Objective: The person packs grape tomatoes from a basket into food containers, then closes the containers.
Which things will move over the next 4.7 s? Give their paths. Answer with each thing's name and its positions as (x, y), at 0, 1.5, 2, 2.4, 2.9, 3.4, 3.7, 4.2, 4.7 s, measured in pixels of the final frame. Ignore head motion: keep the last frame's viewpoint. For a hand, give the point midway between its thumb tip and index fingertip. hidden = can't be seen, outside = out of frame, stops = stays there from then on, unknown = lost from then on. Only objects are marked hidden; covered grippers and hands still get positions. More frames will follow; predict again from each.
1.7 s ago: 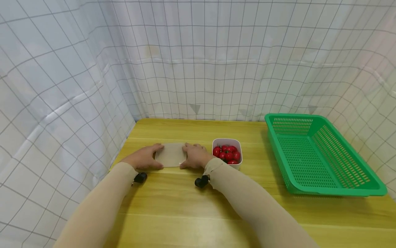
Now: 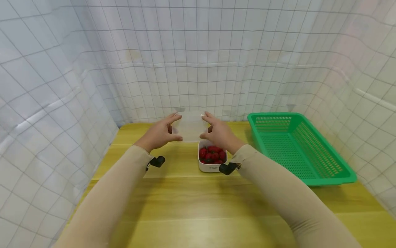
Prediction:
translucent plastic container lid: (191, 126) (212, 135) (212, 131) (211, 133) (212, 132) (213, 127) (212, 126) (213, 126) (214, 137)
left hand: (177, 127) (201, 123) (196, 120) (197, 122) (198, 120) (199, 116) (198, 117) (200, 120) (200, 137)
right hand: (194, 126) (209, 123) (212, 121) (214, 124) (215, 121) (216, 116) (215, 117) (217, 119) (216, 136)

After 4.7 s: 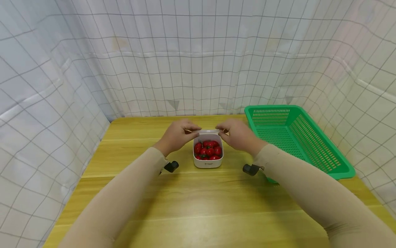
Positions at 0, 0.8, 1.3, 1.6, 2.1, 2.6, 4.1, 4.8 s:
translucent plastic container lid: (209, 132) (207, 143) (207, 143) (208, 144) (208, 146) (208, 148) stops
left hand: (194, 132) (195, 155) (195, 141) (193, 142) (192, 145) (194, 149) stops
right hand: (211, 132) (212, 154) (209, 142) (210, 144) (210, 146) stops

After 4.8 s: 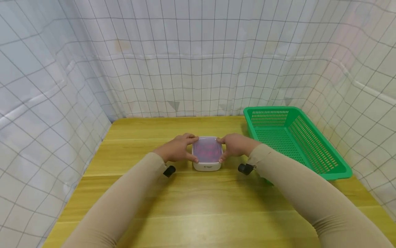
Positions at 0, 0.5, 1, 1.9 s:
right hand: (210, 149) (214, 156) (214, 163) (215, 162)

